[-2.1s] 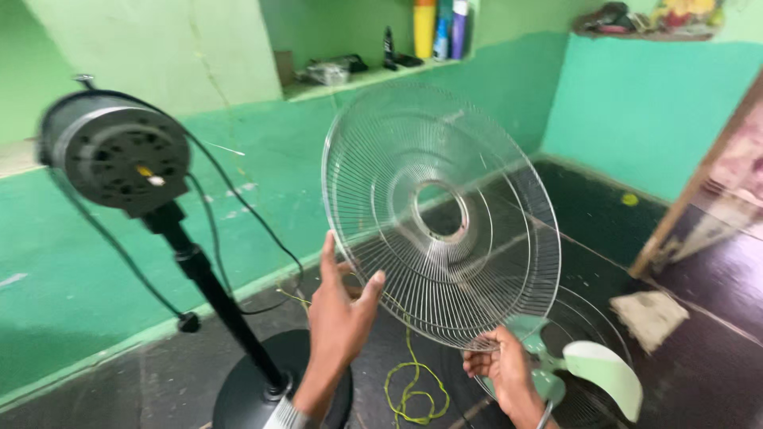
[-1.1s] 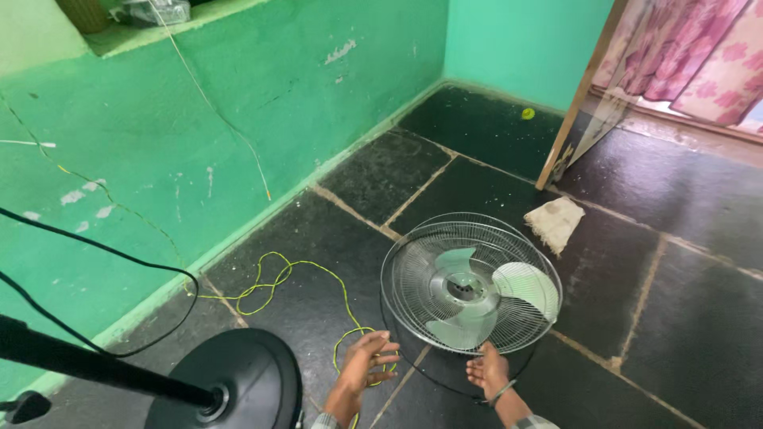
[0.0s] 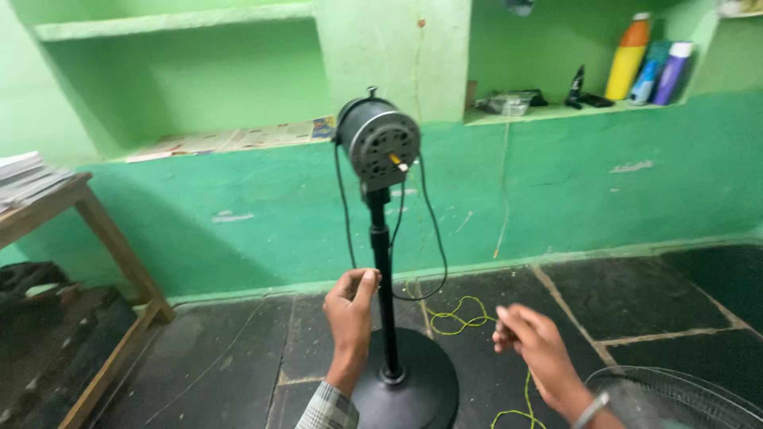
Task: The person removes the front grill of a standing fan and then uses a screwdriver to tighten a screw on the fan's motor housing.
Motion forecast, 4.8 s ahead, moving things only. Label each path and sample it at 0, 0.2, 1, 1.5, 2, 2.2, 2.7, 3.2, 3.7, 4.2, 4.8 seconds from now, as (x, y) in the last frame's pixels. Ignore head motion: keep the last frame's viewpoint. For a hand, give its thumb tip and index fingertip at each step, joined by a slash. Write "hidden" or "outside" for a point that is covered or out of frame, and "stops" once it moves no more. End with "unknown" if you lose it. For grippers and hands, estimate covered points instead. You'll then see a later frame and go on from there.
black-handled screwdriver: hidden hidden outside outside hidden hidden hidden outside (413, 349) (451, 235) (486, 231)
left hand: (366, 274)/(373, 273) (325, 292)/(332, 291) (314, 315)/(325, 326) (320, 327)/(328, 340) (338, 332)/(344, 343) (344, 320)/(350, 332) (352, 332)/(356, 344) (356, 334)/(359, 347) (352, 307)/(358, 319) (352, 298)/(356, 310) (353, 228)/(360, 236)
right hand: (507, 315)/(506, 333) (442, 307)/(448, 335) outside outside (441, 417)/(444, 413) outside outside outside (424, 338)/(416, 336) (462, 218)/(441, 215) (489, 219)/(467, 216)

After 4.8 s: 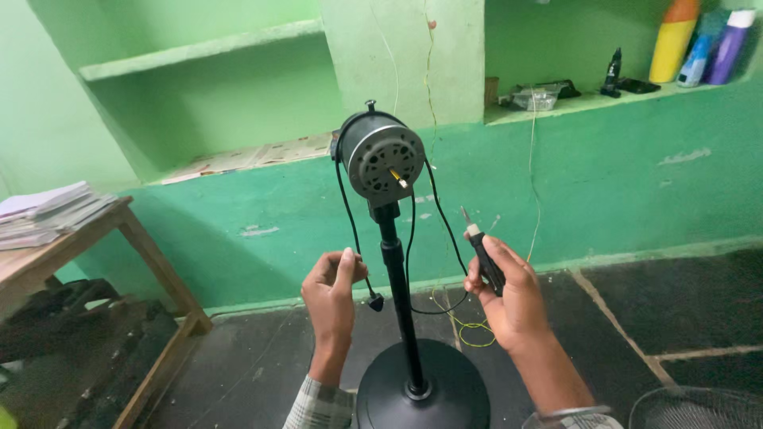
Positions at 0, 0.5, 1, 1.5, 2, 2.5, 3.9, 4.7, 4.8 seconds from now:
black-handled screwdriver: (484, 257) (439, 208) (426, 195) (433, 188) (422, 203) (432, 207) (401, 211) stops
left hand: (348, 252)/(358, 260) (371, 243)/(365, 223) (377, 245)/(371, 226) (405, 251)/(387, 209) (417, 240)/(397, 194) (393, 237)/(373, 191) (403, 237)/(385, 195) (398, 226)/(375, 198) (400, 226)/(376, 199)
right hand: (494, 240)/(472, 236) (458, 220)/(465, 200) (435, 197)/(441, 178) (445, 194)/(448, 180) (423, 210)/(425, 195) (454, 212)/(450, 208) (404, 224)/(408, 207) (390, 238)/(393, 206) (390, 238)/(393, 206)

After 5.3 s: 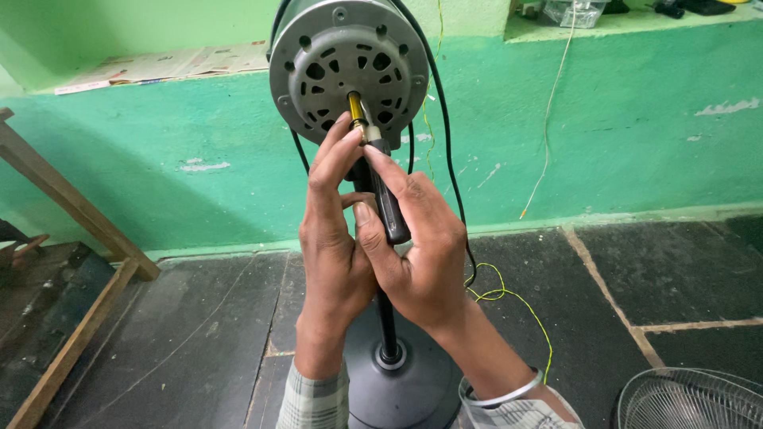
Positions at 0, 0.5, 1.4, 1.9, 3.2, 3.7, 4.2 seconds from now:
black-handled screwdriver: (383, 181) (399, 176) (496, 128) (477, 131) (458, 129) (460, 126) (471, 131)
grey motor head of standing fan: (348, 72) (355, 70) (375, 67) (366, 71) stops
left hand: (370, 193)/(349, 140) (377, 200)/(370, 129) (444, 211)/(391, 122) (426, 207)/(384, 126) (423, 203)/(384, 128) (427, 213)/(387, 133) (425, 215)/(386, 133)
right hand: (360, 207)/(373, 151) (389, 197)/(397, 153) (491, 142)/(507, 116) (461, 142)/(485, 114) (440, 139)/(457, 99) (441, 129)/(468, 119) (463, 131)/(479, 125)

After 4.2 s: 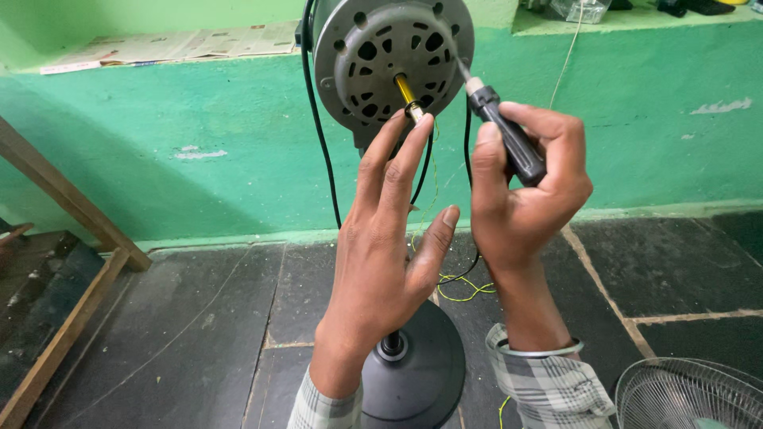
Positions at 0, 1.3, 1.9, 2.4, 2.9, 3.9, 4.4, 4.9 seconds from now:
black-handled screwdriver: (500, 125) (501, 113) (509, 119) (500, 133) (498, 121) (508, 123) (484, 126) (474, 127)
grey motor head of standing fan: (393, 60) (394, 62) (391, 63) (388, 66) stops
right hand: (492, 124)/(508, 119) (513, 124)/(508, 107) (522, 132)/(513, 111) (503, 138)/(507, 120) (488, 126)/(504, 107) (501, 126)/(510, 113) (462, 135)/(494, 106) (458, 138)/(470, 104)

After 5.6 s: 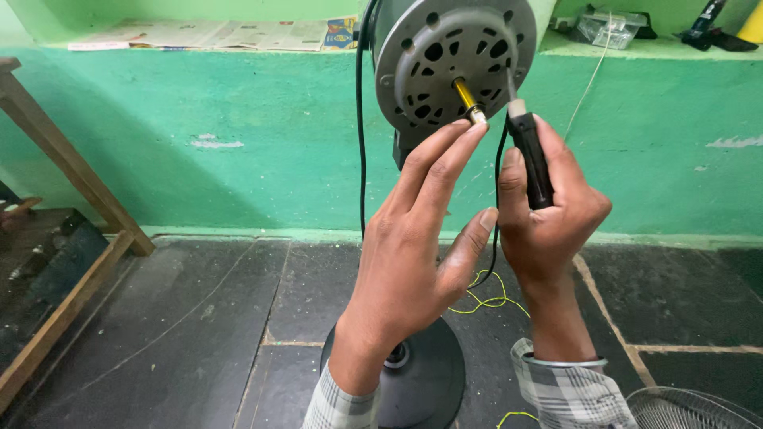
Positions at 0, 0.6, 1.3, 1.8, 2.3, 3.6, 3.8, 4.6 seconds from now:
black-handled screwdriver: (528, 150) (522, 145) (543, 145) (532, 144) (515, 147) (513, 139) (530, 137) (515, 139)
grey motor head of standing fan: (453, 64) (459, 60) (462, 68) (451, 97) (444, 105) (444, 104) (447, 100) (446, 94)
left hand: (489, 216)/(472, 134) (496, 230)/(487, 133) (477, 234)/(478, 148) (480, 224)/(480, 153) (480, 228)/(484, 166) (478, 218)/(485, 174) stops
right hand: (513, 150)/(533, 121) (506, 150)/(525, 115) (532, 156)/(552, 127) (519, 151)/(539, 128) (506, 150)/(526, 127) (515, 156)/(518, 118) (523, 146)/(536, 117) (514, 145)/(513, 126)

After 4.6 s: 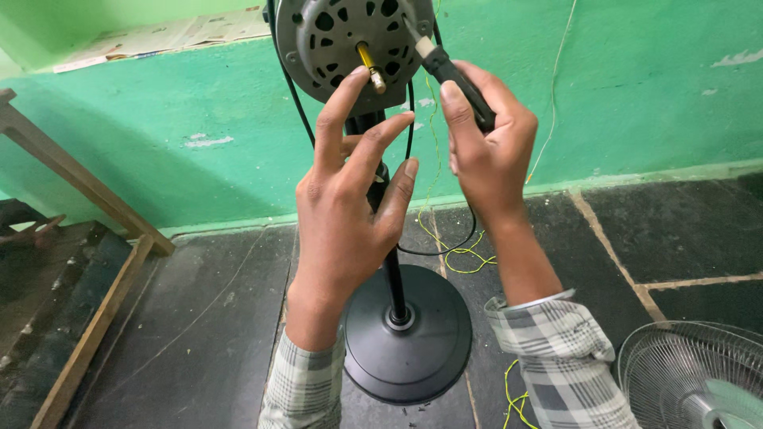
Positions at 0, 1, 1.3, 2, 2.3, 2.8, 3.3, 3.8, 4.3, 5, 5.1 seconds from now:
right hand: (447, 85)/(449, 66) (440, 94)/(439, 59) (442, 93)/(442, 61) (446, 92)/(443, 60) (444, 99)/(441, 60) (445, 94)/(445, 59) (447, 91)/(445, 58) (445, 92)/(448, 57) (443, 101)/(446, 60) (434, 109)/(443, 67) (435, 110)/(445, 64)

